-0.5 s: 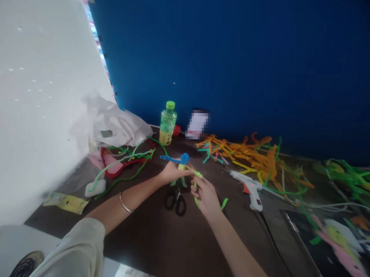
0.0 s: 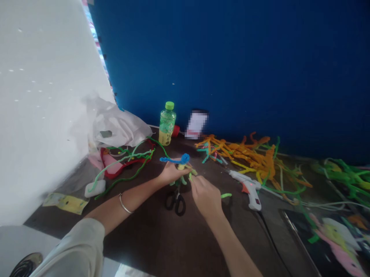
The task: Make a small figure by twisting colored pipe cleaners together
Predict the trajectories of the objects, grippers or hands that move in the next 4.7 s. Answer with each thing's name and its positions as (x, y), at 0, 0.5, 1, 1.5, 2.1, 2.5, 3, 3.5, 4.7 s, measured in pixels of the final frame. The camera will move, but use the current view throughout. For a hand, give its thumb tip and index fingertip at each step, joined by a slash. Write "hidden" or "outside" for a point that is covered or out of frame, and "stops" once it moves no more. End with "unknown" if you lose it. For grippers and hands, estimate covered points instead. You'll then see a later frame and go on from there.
lime green pipe cleaner: (223, 196) (209, 202) (209, 206) (217, 215) (216, 230) (221, 224) (214, 211) (203, 223) (222, 220)
left hand: (191, 169)/(190, 167) (193, 176)/(193, 172) (192, 180)/(192, 175) (195, 177)/(194, 172) (191, 168)/(189, 167) (193, 178)/(192, 174) (191, 179)/(190, 174) (192, 169)/(189, 166) (194, 178)/(191, 173)
right hand: (193, 180)/(189, 179) (197, 174)/(197, 176) (196, 174)/(199, 175) (194, 179)/(195, 179) (193, 180)/(190, 182) (199, 178)/(196, 176) (193, 176)/(194, 180) (188, 179)/(186, 179) (195, 179)/(194, 182)

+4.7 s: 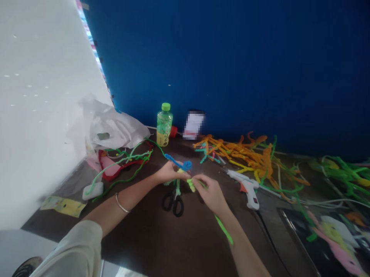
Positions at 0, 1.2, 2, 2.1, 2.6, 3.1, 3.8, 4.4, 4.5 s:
lime green pipe cleaner: (219, 220) (196, 174) (211, 204) (210, 202) (197, 206) (203, 203) (192, 196) (197, 182) (205, 183)
left hand: (191, 178)/(189, 173) (190, 171)/(187, 168) (191, 179)/(189, 178) (191, 180)/(190, 178) (191, 178)/(190, 173) (190, 171)/(189, 169) (192, 170)/(186, 168) (192, 176)/(189, 172) (193, 181)/(190, 175)
right hand: (192, 179)/(192, 182) (195, 180)/(189, 176) (194, 178)/(196, 180) (194, 178)/(197, 178) (191, 179)/(193, 175) (197, 177)/(198, 177) (187, 178)/(185, 183) (198, 178)/(194, 177) (198, 177)/(196, 178)

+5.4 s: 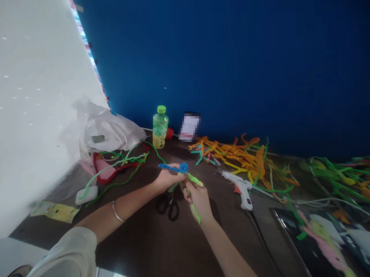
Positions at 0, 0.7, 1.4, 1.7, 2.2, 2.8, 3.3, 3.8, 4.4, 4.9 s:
pipe cleaner figure with blue head: (181, 175) (182, 175) (186, 177) (186, 180) (184, 174) (180, 172) (183, 177) (184, 176) (183, 173) (186, 176)
lime green pipe cleaner: (193, 185) (191, 177) (198, 184) (202, 186) (196, 181) (191, 177) (191, 181) (197, 183) (196, 178) (191, 178)
left hand: (187, 176)/(182, 171) (188, 177)/(183, 175) (188, 180)/(186, 176) (187, 182)/(187, 178) (188, 176)/(184, 172) (184, 172)/(179, 168) (188, 180)/(184, 175) (187, 178)/(184, 173) (187, 174)/(179, 173) (189, 176)/(186, 176)
right hand: (185, 179)/(183, 183) (196, 180)/(191, 176) (199, 175)/(198, 176) (195, 179)/(194, 178) (188, 180)/(187, 181) (185, 184)/(182, 186) (194, 180)/(190, 179) (189, 178)/(189, 183) (184, 183)/(182, 188) (195, 180)/(190, 177)

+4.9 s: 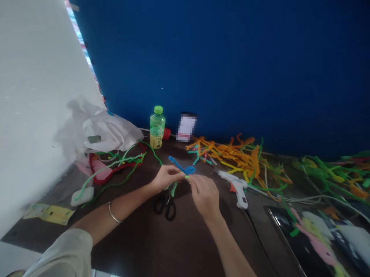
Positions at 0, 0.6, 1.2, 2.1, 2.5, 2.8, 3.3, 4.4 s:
pipe cleaner figure with blue head: (183, 175) (184, 178) (180, 173) (184, 179) (184, 183) (181, 193) (180, 198) (181, 193)
lime green pipe cleaner: (187, 178) (196, 184) (193, 176) (192, 183) (196, 186) (196, 204) (193, 209) (185, 208)
left hand: (185, 175)/(183, 175) (184, 175)/(184, 176) (182, 173)/(178, 170) (186, 180)/(184, 180) (184, 180)/(184, 181) (184, 188)/(183, 192) (185, 196)/(184, 197) (182, 190)/(183, 185)
right hand: (191, 179)/(187, 177) (193, 175)/(192, 176) (184, 180)/(181, 183) (196, 178)/(193, 177) (195, 177)/(195, 180) (191, 186)/(190, 187) (189, 187)/(189, 188) (182, 185)/(184, 177)

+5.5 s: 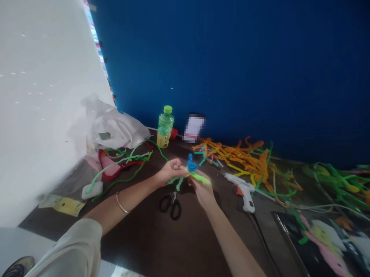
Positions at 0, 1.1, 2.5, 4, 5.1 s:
pipe cleaner figure with blue head: (187, 172) (188, 184) (189, 176) (181, 172) (183, 186)
lime green pipe cleaner: (200, 178) (199, 198) (201, 189) (182, 169) (183, 196)
left hand: (187, 173)/(178, 166) (190, 183)/(193, 180) (189, 177)/(191, 170) (181, 174)/(186, 173) (184, 184)/(187, 181)
right hand: (188, 174)/(188, 173) (200, 177)/(193, 178) (192, 175)/(193, 177) (195, 175)/(189, 172) (193, 188)/(196, 190)

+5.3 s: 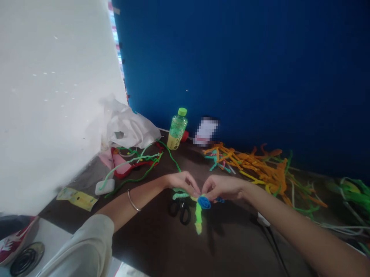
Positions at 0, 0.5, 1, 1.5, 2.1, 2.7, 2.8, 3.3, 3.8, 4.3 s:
pipe cleaner figure with blue head: (195, 198) (193, 208) (197, 175) (195, 181) (190, 185) (187, 186) stops
lime green pipe cleaner: (198, 217) (194, 227) (211, 181) hidden hidden hidden hidden (198, 194) stops
dark green pipe cleaner: (132, 180) (132, 180) (132, 180) (132, 180) (132, 180) (153, 159) (157, 158) (194, 179) (184, 168) (188, 172)
left hand: (196, 196)/(200, 193) (193, 204)/(197, 200) (199, 181)/(201, 169) (201, 179)/(199, 176) (190, 175)/(188, 180) (154, 168)/(152, 174) (160, 165)/(158, 172) (193, 181)/(191, 183) (174, 168)/(178, 162) (178, 172)/(176, 175)
right hand: (205, 199)/(205, 200) (204, 213)/(206, 208) (218, 164)/(219, 157) (200, 181)/(201, 174) (194, 186)/(195, 177) (193, 184)/(193, 177) (193, 184)/(193, 177) (215, 178)/(211, 174) (215, 177)/(211, 173) (222, 185)/(220, 182)

